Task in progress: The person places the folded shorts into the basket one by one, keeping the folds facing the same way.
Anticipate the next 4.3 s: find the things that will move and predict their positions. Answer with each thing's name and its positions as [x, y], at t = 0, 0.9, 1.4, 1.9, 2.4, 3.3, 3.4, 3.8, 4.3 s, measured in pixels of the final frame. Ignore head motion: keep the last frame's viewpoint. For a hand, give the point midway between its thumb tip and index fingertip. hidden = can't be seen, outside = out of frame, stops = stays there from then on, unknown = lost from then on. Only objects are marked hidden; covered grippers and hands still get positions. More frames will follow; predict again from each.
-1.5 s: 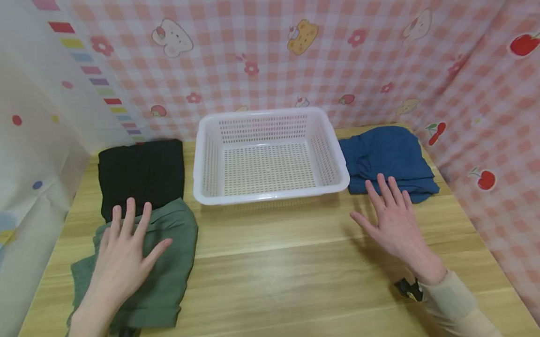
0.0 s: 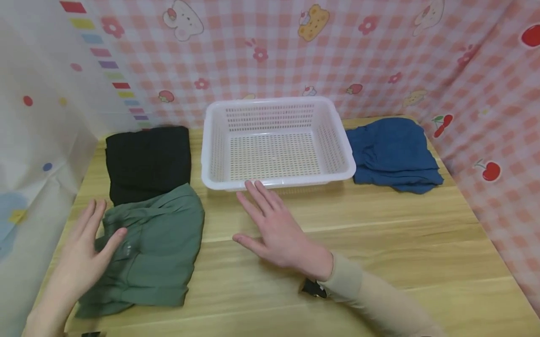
green folded shorts: [148, 251] [148, 251] [148, 251] [156, 250] [158, 250] [165, 249] [165, 249] [164, 248] [160, 243]
left hand: [120, 212] [103, 231] [112, 233] [127, 231] [131, 233] [133, 232] [132, 233] [133, 235] [127, 236]
right hand: [238, 212] [199, 225] [199, 220] [199, 214] [195, 213] [193, 213] [192, 213] [188, 211] [186, 207]

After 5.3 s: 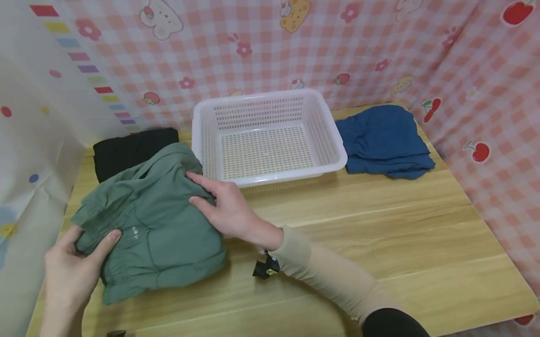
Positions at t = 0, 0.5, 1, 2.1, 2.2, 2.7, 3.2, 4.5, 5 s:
green folded shorts: [156, 223] [168, 211] [179, 197] [228, 174] [234, 173] [241, 172] [245, 166] [247, 122] [244, 120]
left hand: [120, 220] [132, 207] [145, 192] [194, 162] [197, 161] [204, 161] [209, 157] [211, 115] [212, 111]
right hand: [191, 186] [205, 175] [218, 161] [267, 144] [270, 143] [278, 142] [282, 138] [279, 94] [271, 95]

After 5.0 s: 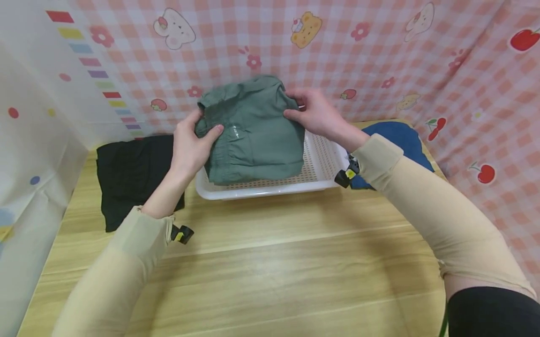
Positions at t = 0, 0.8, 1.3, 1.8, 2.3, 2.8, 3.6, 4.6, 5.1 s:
green folded shorts: [251, 130] [253, 150] [255, 156] [259, 163] stops
left hand: [220, 120] [225, 141] [229, 143] [235, 157] [235, 168] [237, 171] [236, 156] [218, 163] [206, 181]
right hand: [279, 107] [277, 131] [278, 142] [278, 146] [280, 156] [282, 161] [279, 147] [265, 154] [253, 170]

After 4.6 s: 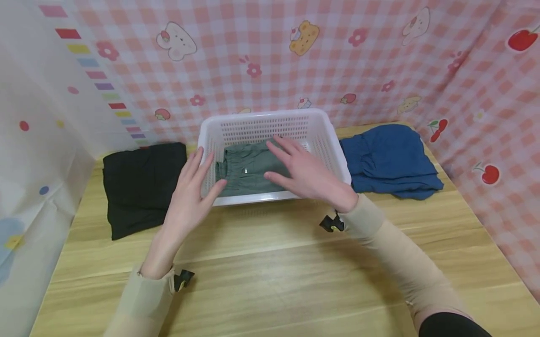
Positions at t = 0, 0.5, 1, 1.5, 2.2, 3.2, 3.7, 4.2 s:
left hand: [220, 168] [209, 187] [186, 189] [160, 186] [145, 184] [120, 194] stops
right hand: [266, 159] [254, 175] [241, 184] [215, 196] [193, 204] [157, 217] [163, 204] [171, 193]

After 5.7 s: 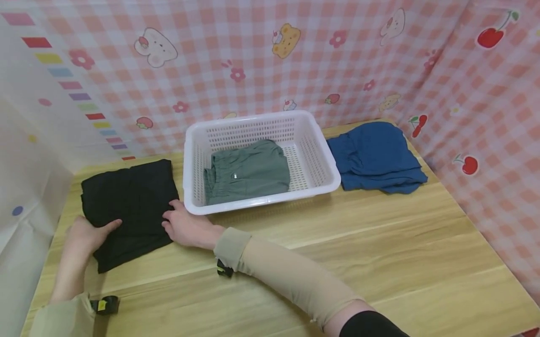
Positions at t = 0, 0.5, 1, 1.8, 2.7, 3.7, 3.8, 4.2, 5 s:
black folded shorts: [132, 212] [133, 214] [133, 229] [132, 228] [121, 227] [128, 209] [131, 208] [151, 206] [177, 197]
left hand: [108, 218] [109, 215] [113, 221] [112, 221] [101, 220] [108, 210] [109, 209] [127, 206] [150, 197]
right hand: [167, 218] [171, 199] [172, 210] [169, 203] [154, 202] [166, 186] [170, 185] [191, 185] [218, 178]

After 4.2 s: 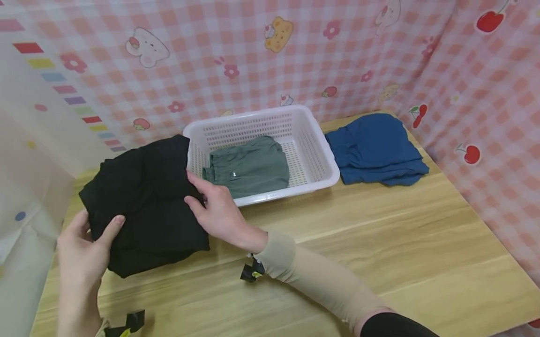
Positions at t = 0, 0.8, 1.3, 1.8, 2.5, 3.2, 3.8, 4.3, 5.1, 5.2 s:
black folded shorts: [148, 206] [173, 197] [194, 190] [217, 182] [243, 176] [260, 171] [259, 170] [255, 167] [238, 141] [235, 141]
left hand: [126, 207] [147, 197] [166, 190] [189, 184] [217, 177] [232, 175] [233, 174] [229, 170] [211, 144] [208, 140]
right hand: [188, 185] [214, 176] [233, 171] [254, 166] [281, 159] [295, 157] [295, 154] [290, 149] [270, 118] [268, 116]

